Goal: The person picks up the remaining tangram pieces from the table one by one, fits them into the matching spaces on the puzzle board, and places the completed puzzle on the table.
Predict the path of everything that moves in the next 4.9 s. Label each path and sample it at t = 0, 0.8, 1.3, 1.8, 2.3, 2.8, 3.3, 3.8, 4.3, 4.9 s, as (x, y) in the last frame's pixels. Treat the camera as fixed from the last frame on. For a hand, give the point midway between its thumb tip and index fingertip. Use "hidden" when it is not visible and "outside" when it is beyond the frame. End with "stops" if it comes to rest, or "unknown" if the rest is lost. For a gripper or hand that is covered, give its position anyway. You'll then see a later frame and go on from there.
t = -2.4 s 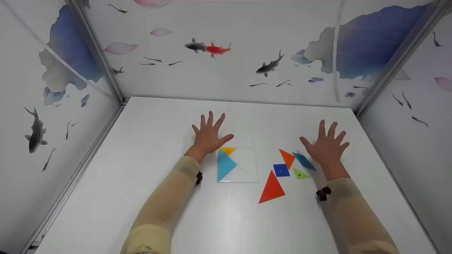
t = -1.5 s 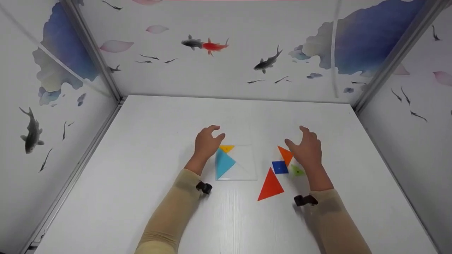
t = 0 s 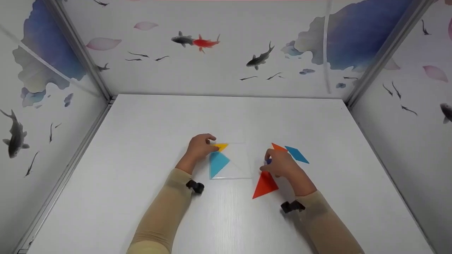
large red triangle tangram piece: (266, 186) (265, 186) (266, 186) (265, 184) (265, 184) (266, 184) (266, 183) (266, 182) (270, 173) (273, 166)
left hand: (221, 144) (225, 151) (228, 155) stops
right hand: (265, 166) (265, 176) (266, 181) (267, 178) (266, 182) (266, 183) (266, 182) (265, 178) (276, 169) (278, 158)

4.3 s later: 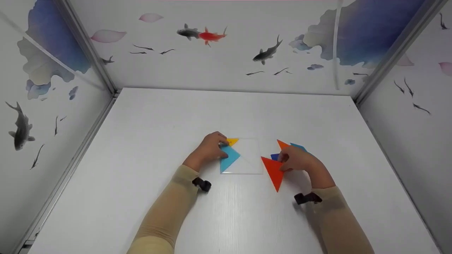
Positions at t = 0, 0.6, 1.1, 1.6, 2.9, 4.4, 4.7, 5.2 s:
large red triangle tangram piece: (275, 171) (278, 163) (281, 159) (281, 156) (256, 151) (252, 153) stops
right hand: (282, 166) (284, 155) (286, 150) (286, 147) (261, 141) (256, 143) stops

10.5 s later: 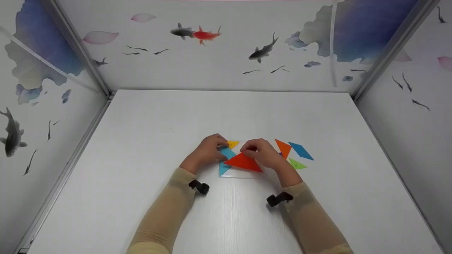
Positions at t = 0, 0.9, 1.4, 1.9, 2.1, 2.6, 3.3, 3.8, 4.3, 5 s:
large red triangle tangram piece: (243, 162) (241, 164) (241, 165) (241, 167) (240, 168) stops
right hand: (245, 153) (243, 155) (242, 156) (241, 157) (241, 158) (240, 159) (239, 160) (239, 161) stops

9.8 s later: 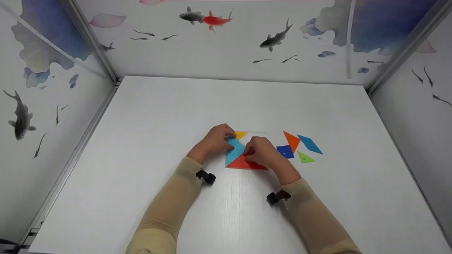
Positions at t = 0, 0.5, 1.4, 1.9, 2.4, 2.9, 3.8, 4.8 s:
right hand: (247, 157) (249, 154) (250, 154) (249, 155) (251, 155) (261, 146) (310, 135) (312, 142)

